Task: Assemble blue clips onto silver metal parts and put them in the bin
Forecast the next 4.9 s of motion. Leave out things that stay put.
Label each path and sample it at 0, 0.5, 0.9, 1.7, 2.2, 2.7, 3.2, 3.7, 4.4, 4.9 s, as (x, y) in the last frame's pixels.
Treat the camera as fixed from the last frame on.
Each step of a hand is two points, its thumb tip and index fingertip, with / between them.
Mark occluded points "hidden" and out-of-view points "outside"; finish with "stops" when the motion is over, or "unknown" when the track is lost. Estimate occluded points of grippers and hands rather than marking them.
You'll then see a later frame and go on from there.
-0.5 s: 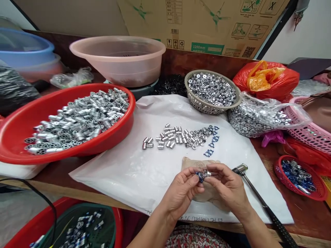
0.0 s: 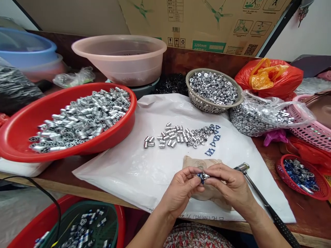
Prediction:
small hammer with black handle: (264, 200) (264, 200) (264, 200) (264, 200) (264, 200) (264, 200) (258, 190) (218, 192) (257, 184) (274, 205)
silver metal cylinder: (199, 177) (194, 173) (189, 162) (196, 170) (197, 177) (196, 180) (199, 174) (198, 174) (197, 177) hidden
blue clip: (202, 179) (198, 174) (191, 165) (192, 172) (193, 177) (191, 180) hidden hidden hidden hidden
round silver cap: hidden hidden hidden (205, 170) (203, 175) (202, 179) (201, 172) (200, 173) (198, 175) hidden
left hand: (203, 177)/(202, 172) (201, 173)/(199, 171) (192, 162)/(192, 157) (200, 173)/(202, 163) (201, 179)/(199, 173) (201, 184)/(198, 176) (198, 176)/(203, 167) (198, 177)/(199, 160) (197, 178)/(200, 165) (140, 176)/(145, 174)
right hand: (207, 180)/(202, 171) (201, 176)/(196, 170) (200, 150)/(199, 150) (206, 173)/(203, 165) (205, 179)/(202, 170) (205, 182)/(199, 176) (257, 193)/(259, 190) (236, 209)/(228, 184) (250, 181)/(249, 174) (208, 150)/(209, 153)

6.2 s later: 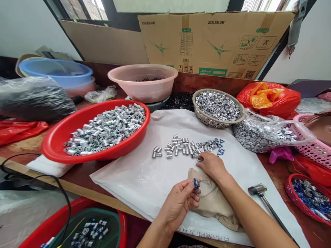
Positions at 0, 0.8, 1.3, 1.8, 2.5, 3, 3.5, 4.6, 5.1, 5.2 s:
small hammer with black handle: (276, 218) (276, 218) (276, 218) (276, 218) (276, 218) (276, 218) (276, 218) (222, 197) (264, 197) (265, 199)
silver metal cylinder: (195, 183) (200, 187) (200, 189) (189, 182) (197, 181) (196, 185) (202, 188) (202, 187) (202, 188) (192, 193)
blue clip: (197, 184) (201, 188) (202, 191) (190, 183) (191, 183) (191, 182) (196, 185) hidden hidden hidden
round silver cap: hidden (206, 184) (205, 189) (192, 185) hidden hidden hidden hidden hidden hidden
round silver cap: hidden hidden hidden hidden (202, 182) (200, 185) hidden (204, 186) (203, 187) (193, 191)
left hand: (197, 182)/(200, 183) (202, 188)/(203, 181) (203, 190)/(205, 184) (191, 175)/(191, 169) (197, 180)/(196, 178) (200, 184)/(198, 182) (206, 189)/(204, 187) (201, 191)/(203, 174) (201, 192)/(204, 177) (187, 198)/(193, 184)
right hand: (200, 160)/(199, 158) (211, 188)/(205, 179) (210, 191)/(204, 184) (202, 165)/(200, 163) (203, 184)/(197, 176) (205, 188)/(197, 180) (209, 194)/(200, 184) (227, 210)/(221, 187) (253, 190)/(254, 187) (232, 174)/(232, 174)

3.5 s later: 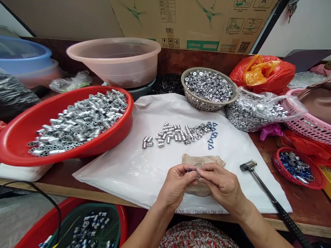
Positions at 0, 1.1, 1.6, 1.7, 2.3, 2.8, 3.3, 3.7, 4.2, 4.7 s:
small hammer with black handle: (269, 196) (218, 181) (257, 173) (258, 175) (268, 188) stops
silver metal cylinder: (195, 172) (197, 171) (196, 172) (187, 177) hidden hidden hidden hidden hidden hidden
round silver cap: hidden (198, 169) (198, 170) (188, 176) hidden hidden hidden hidden hidden hidden
silver metal cylinder: hidden hidden hidden hidden hidden (191, 166) (185, 166) (184, 165) (186, 166) (175, 168)
blue clip: hidden hidden hidden hidden (215, 145) (196, 165) (188, 168) (186, 168) (188, 166) (178, 167)
left hand: (200, 173)/(198, 171) (196, 174)/(197, 158) (196, 175)/(198, 161) (182, 182)/(187, 169) (160, 148)/(164, 146) (195, 166)/(196, 167) (187, 162)/(191, 159) (185, 162)/(189, 155) (187, 167)/(189, 156) (176, 166)/(181, 168)
right hand: (203, 177)/(193, 169) (222, 190)/(215, 170) (246, 168)/(246, 165) (226, 155)/(226, 155) (215, 148)/(215, 146) (198, 169)/(193, 162) (193, 171)/(185, 164) (192, 170)/(183, 163) (192, 170)/(185, 162) (181, 170)/(170, 165)

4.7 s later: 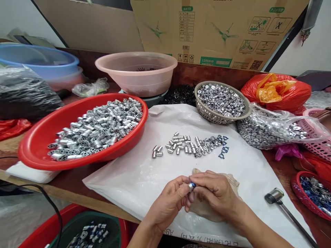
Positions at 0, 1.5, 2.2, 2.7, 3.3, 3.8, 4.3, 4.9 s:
silver metal cylinder: (190, 186) (195, 173) (207, 185) (210, 193) (196, 174) (202, 178) (210, 187) (212, 193)
blue clip: (193, 185) (197, 174) (209, 186) (213, 195) (200, 177) (201, 184) (204, 188) (207, 193)
round silver cap: hidden hidden (216, 185) (217, 194) (203, 177) hidden hidden hidden
round silver cap: hidden hidden hidden hidden hidden hidden (211, 186) (218, 192)
left hand: (192, 185)/(196, 186) (198, 176)/(199, 170) (211, 185)/(210, 179) (215, 193)/(210, 187) (201, 175)/(201, 171) (204, 178)/(202, 173) (214, 190)/(210, 182) (218, 198)/(212, 188)
right hand: (196, 189)/(186, 182) (200, 156)/(199, 156) (217, 188)/(212, 181) (220, 195)/(212, 189) (205, 164)/(203, 165) (215, 159)/(209, 153) (218, 186)/(213, 181) (224, 199)/(216, 185)

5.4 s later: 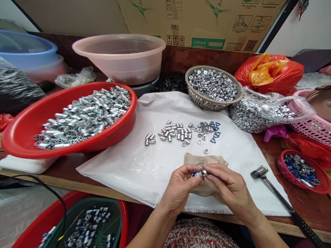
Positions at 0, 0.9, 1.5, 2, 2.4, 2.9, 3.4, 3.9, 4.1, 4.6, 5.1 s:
small hammer with black handle: (283, 201) (283, 201) (283, 201) (254, 188) (257, 186) (261, 185) (270, 191) stops
blue clip: (194, 175) (196, 179) (200, 178) hidden hidden hidden hidden hidden hidden hidden hidden
silver metal cylinder: hidden hidden hidden hidden hidden hidden hidden (170, 152) (176, 154) (201, 171) (200, 184)
blue clip: hidden hidden hidden hidden hidden hidden hidden (225, 154) (219, 158) (206, 171) (204, 183)
left hand: (204, 178)/(200, 170) (208, 182)/(205, 175) (206, 181)/(207, 168) (201, 174)/(207, 160) (198, 177)/(200, 156) (198, 177)/(203, 157) (124, 199)/(131, 194) (165, 153)/(172, 142) (177, 160)/(180, 151) (205, 172)/(209, 171) (201, 181)/(207, 187)
right hand: (210, 177)/(201, 167) (213, 183)/(205, 171) (230, 185)/(224, 171) (256, 195)/(249, 187) unknown

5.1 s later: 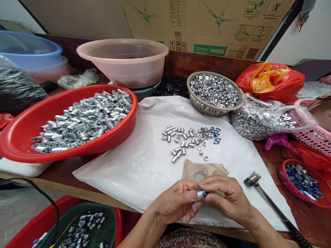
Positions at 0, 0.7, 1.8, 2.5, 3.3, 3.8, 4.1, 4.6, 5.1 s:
silver metal cylinder: (200, 195) (197, 179) (196, 185) (199, 177) (199, 182) (198, 177) (190, 169) (194, 166) (198, 175)
blue clip: (204, 194) (201, 181) (200, 187) (201, 178) (201, 183) (200, 179) (194, 170) (194, 172) (194, 175)
round silver cap: hidden hidden hidden (210, 173) (205, 179) (203, 177) (198, 171) hidden hidden
round silver cap: hidden hidden hidden hidden hidden hidden hidden (199, 162) (205, 174)
left hand: (201, 193)/(207, 198) (198, 177)/(202, 177) (199, 185)/(202, 184) (203, 177)/(201, 171) (203, 183)/(202, 177) (203, 179)/(202, 176) (194, 170)/(195, 163) (197, 168)/(195, 162) (204, 176)/(200, 171)
right hand: (207, 198)/(200, 190) (203, 184)/(198, 176) (201, 173)/(195, 167) (209, 175)/(204, 168) (208, 178)/(203, 174) (204, 179)/(200, 174) (198, 163)/(194, 162) (202, 160)/(197, 157) (208, 176)/(203, 169)

